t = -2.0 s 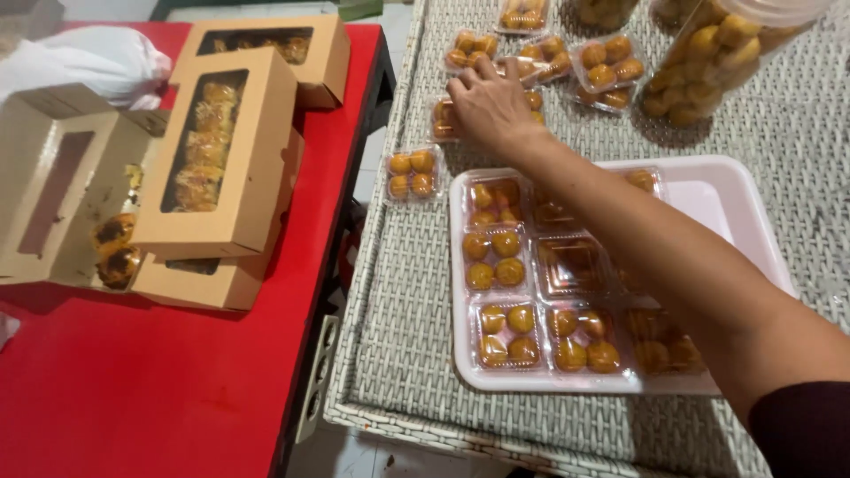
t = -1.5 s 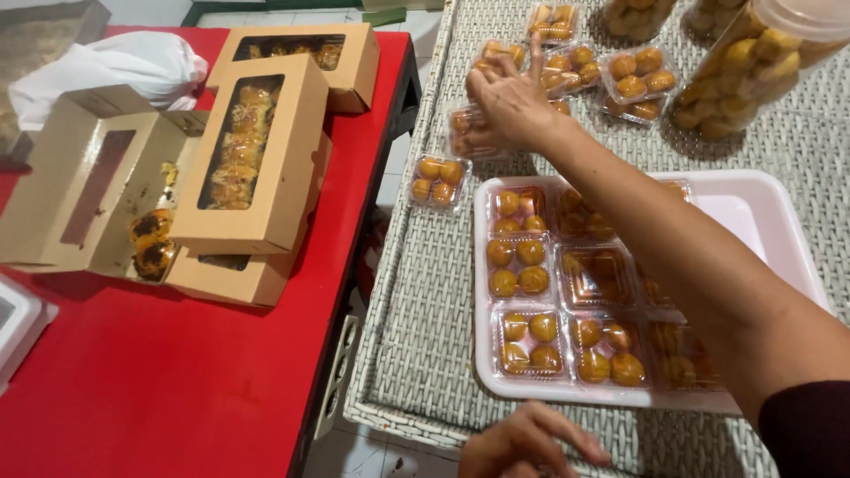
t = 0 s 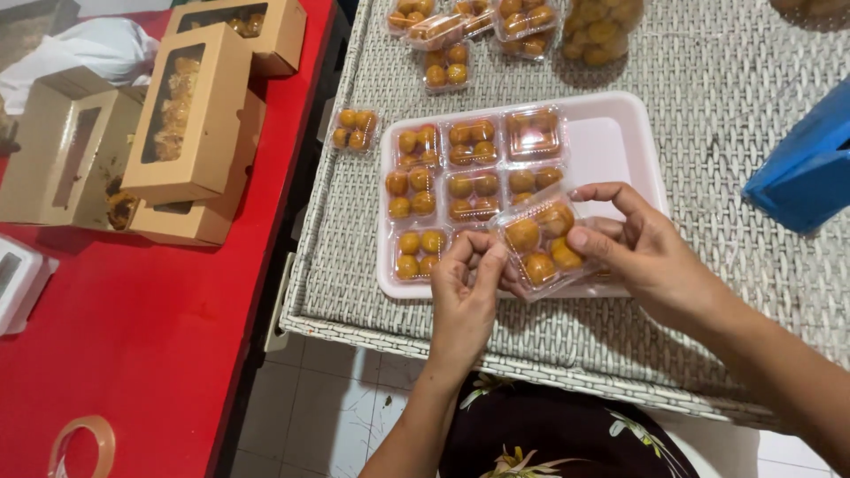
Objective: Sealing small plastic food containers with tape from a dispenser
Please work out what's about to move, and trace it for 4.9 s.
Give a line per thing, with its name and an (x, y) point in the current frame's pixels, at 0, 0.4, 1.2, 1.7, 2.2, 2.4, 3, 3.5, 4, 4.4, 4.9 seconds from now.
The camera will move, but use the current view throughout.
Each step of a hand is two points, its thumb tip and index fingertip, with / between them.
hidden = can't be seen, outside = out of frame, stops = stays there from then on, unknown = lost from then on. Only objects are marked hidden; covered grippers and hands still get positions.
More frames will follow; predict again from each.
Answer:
small clear plastic container of four round pastries: (543, 243) (578, 239) (686, 331) (768, 305) (818, 282) (825, 279) (652, 234) (638, 231) (637, 230) (628, 228) (628, 225)
left hand: (501, 246)/(507, 260) (547, 268)/(533, 246) (682, 304)/(684, 288) (802, 286)/(788, 224) outside/(818, 173) outside/(847, 254) (664, 221)/(651, 195) (649, 223)/(629, 194) (643, 223)/(630, 196) (633, 219)/(622, 200) (624, 206)/(629, 203)
right hand: (576, 237)/(570, 200) (597, 260)/(609, 221) (838, 142)/(810, 131) (842, 163)/(841, 160) (841, 172)/outside (838, 220)/(826, 213) (715, 224)/(705, 218) (649, 216)/(668, 212) (638, 212)/(655, 206) (628, 205)/(646, 193) (632, 196)/(659, 197)

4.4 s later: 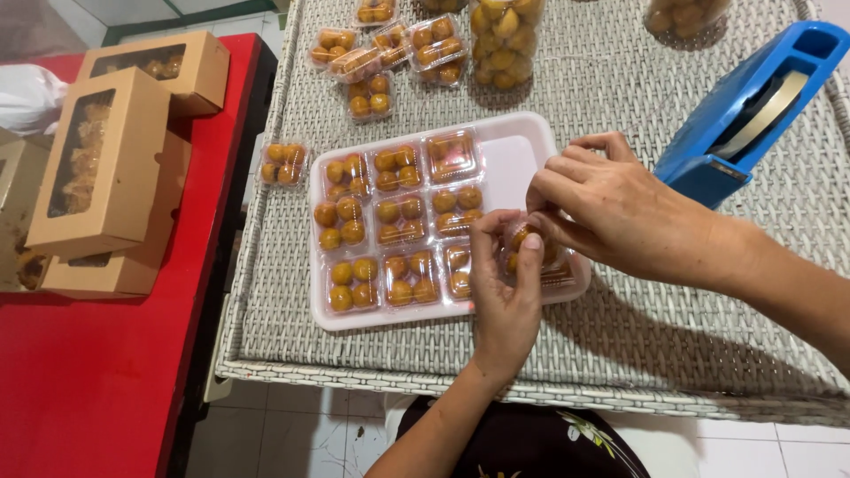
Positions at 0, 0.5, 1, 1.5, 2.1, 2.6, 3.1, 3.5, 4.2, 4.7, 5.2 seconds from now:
small clear plastic container of four round pastries: (531, 246) (531, 242) (529, 246) (526, 227) (529, 228) (527, 232) (517, 230) (524, 231) (523, 228) (525, 223) (526, 213)
left hand: (531, 238)/(521, 219) (523, 226)/(528, 222) (522, 240)/(518, 224) (519, 224)/(512, 205) (511, 219)/(509, 203) (508, 221)/(512, 203) (500, 218)/(502, 203) (510, 217)/(510, 202) (507, 215)/(509, 201) (505, 214)/(513, 209) (503, 206)/(509, 201)
right hand: (530, 223)/(544, 211) (530, 216)/(554, 215) (529, 218)/(554, 220) (535, 215)/(548, 207) (533, 223)/(501, 181) (528, 220)/(531, 189) (522, 211)/(537, 201) (525, 218)/(532, 205) (517, 206)/(535, 205) (529, 216)/(531, 202) (561, 199)/(531, 162)

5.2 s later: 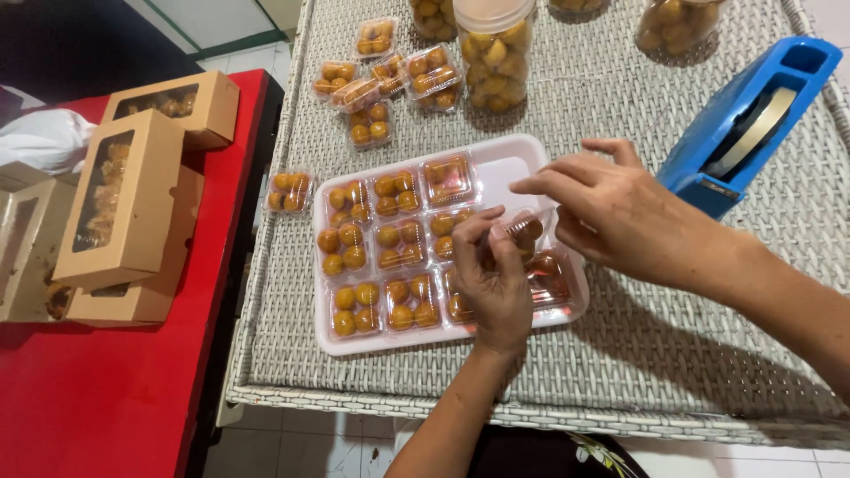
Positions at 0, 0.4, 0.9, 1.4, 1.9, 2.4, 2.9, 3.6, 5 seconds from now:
small clear plastic container of four round pastries: (515, 238) (515, 232) (521, 233) (520, 233) (523, 239) (521, 243) (523, 248) (521, 250) (548, 247)
strip of clear tape: hidden (548, 211) (542, 207) (544, 211) (544, 213) (551, 215) hidden hidden (584, 210)
left hand: (492, 232)/(499, 226) (492, 225)/(499, 219) (492, 224)/(497, 221) (493, 231)/(499, 224) (490, 227)/(496, 222) (495, 237)/(496, 231) (498, 236)/(499, 231) (496, 238)/(506, 234) (565, 248)/(555, 226)
right hand: (551, 221)/(519, 188) (569, 219)/(572, 210) (560, 211)/(569, 197) (562, 213)/(572, 201) (561, 215)/(571, 202) (571, 217)/(556, 170) (520, 233)/(531, 221) (516, 233)/(532, 225) (598, 215)/(605, 207)

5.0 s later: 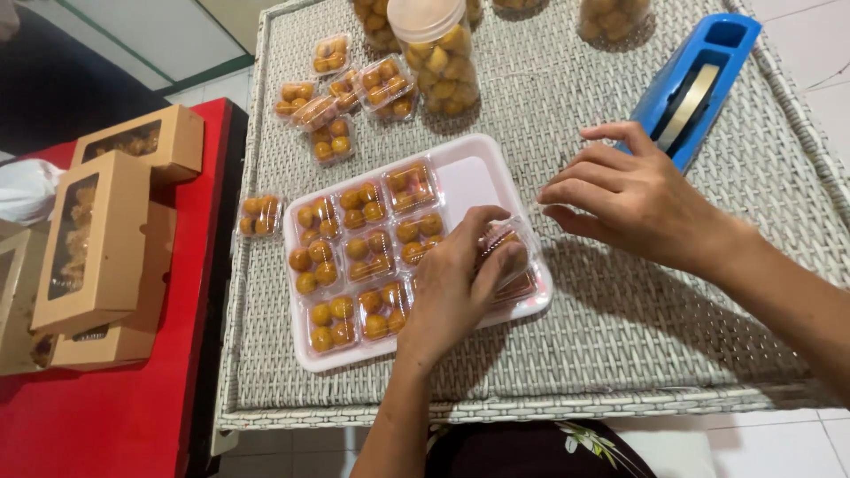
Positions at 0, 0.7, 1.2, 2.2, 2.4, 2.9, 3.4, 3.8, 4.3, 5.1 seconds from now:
small clear plastic container of four round pastries: (499, 247) (518, 230) (526, 221) (538, 221) (540, 216) (523, 233) (544, 216) (552, 205) (549, 204) (545, 203)
strip of clear tape: (530, 207) (532, 193) (543, 187) hidden hidden hidden (584, 185) (586, 180) (587, 174) (581, 174)
left hand: (514, 246)/(505, 225) (526, 229)/(515, 208) (534, 225)/(523, 199) (550, 232)/(541, 207) (546, 229)/(536, 207) (533, 219)/(531, 205) (526, 212)/(529, 212) (520, 204)/(522, 207) (511, 193)/(517, 195) (511, 183)/(519, 187)
right hand: (544, 211)/(548, 202) (544, 200)/(551, 190) (557, 190)/(553, 178) (550, 218)/(565, 208) (545, 217)/(557, 204) (527, 222)/(546, 206) (595, 190)/(606, 173) (595, 171)/(604, 152) (596, 172)/(610, 166) (593, 174)/(610, 171)

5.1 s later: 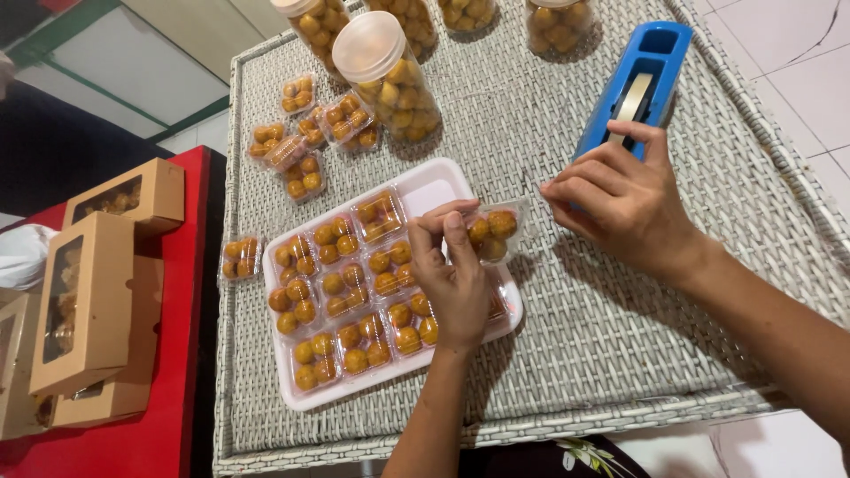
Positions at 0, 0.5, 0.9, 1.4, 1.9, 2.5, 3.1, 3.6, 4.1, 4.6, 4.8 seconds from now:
small clear plastic container of four round pastries: (489, 232) (496, 228) (492, 223) (485, 230) (479, 228) (478, 228) (473, 234) (480, 236) (475, 225) (472, 245) (475, 242)
right hand: (539, 195)/(553, 192) (539, 189)/(551, 190) (544, 184)/(550, 166) (486, 209)/(489, 187) (476, 207)/(487, 199) (480, 209)/(493, 198) (478, 210)/(489, 206) (484, 211)/(496, 203) (483, 206)/(493, 200) (482, 216)/(489, 204) (490, 214)/(495, 199)

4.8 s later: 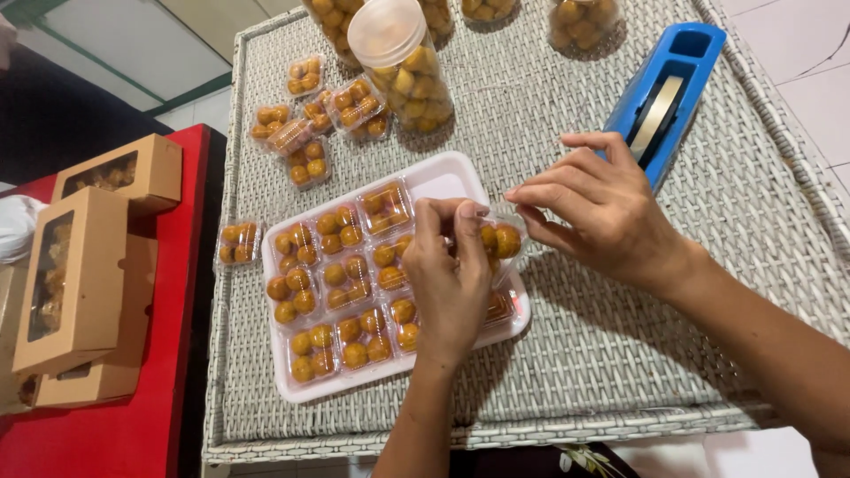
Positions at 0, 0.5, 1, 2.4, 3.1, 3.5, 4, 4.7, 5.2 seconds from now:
small clear plastic container of four round pastries: (491, 242) (496, 225) (494, 228) (494, 234) (492, 237) (492, 234) (498, 234) (504, 220) (506, 225)
right hand: (507, 213)/(515, 198) (507, 202)/(518, 195) (511, 198)/(525, 195) (507, 209)/(515, 197) (497, 209)/(513, 204) (503, 199)/(509, 203) (506, 217)/(511, 202) (544, 190)/(548, 181) (542, 192)/(559, 188)

